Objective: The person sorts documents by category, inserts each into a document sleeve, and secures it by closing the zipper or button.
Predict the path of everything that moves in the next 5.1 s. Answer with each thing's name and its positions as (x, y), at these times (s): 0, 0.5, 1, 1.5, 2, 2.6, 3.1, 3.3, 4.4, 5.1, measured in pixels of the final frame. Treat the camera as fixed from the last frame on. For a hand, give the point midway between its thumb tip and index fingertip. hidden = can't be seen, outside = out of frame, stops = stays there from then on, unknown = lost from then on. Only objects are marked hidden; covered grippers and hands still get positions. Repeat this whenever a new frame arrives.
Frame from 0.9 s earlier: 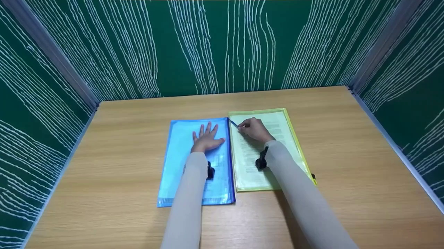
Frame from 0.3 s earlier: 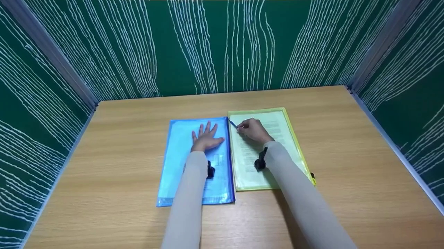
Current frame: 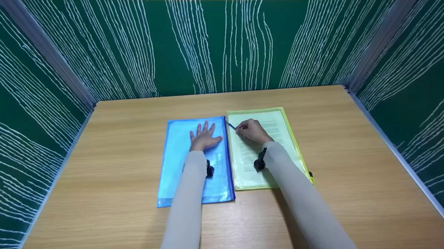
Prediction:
right hand: (244, 130) (245, 131) (244, 132) (244, 133) (243, 134) (243, 135) (243, 136) (243, 137) (247, 144) (247, 145)

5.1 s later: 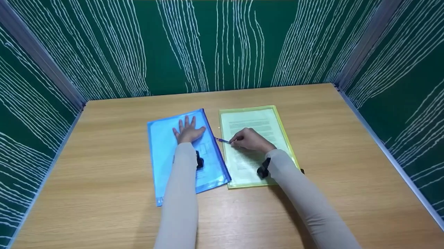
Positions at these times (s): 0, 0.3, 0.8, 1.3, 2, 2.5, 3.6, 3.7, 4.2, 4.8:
right hand: (240, 143) (241, 144) (241, 146) (242, 148) (245, 152) (247, 156) (253, 164) (253, 164) (255, 168) (258, 171)

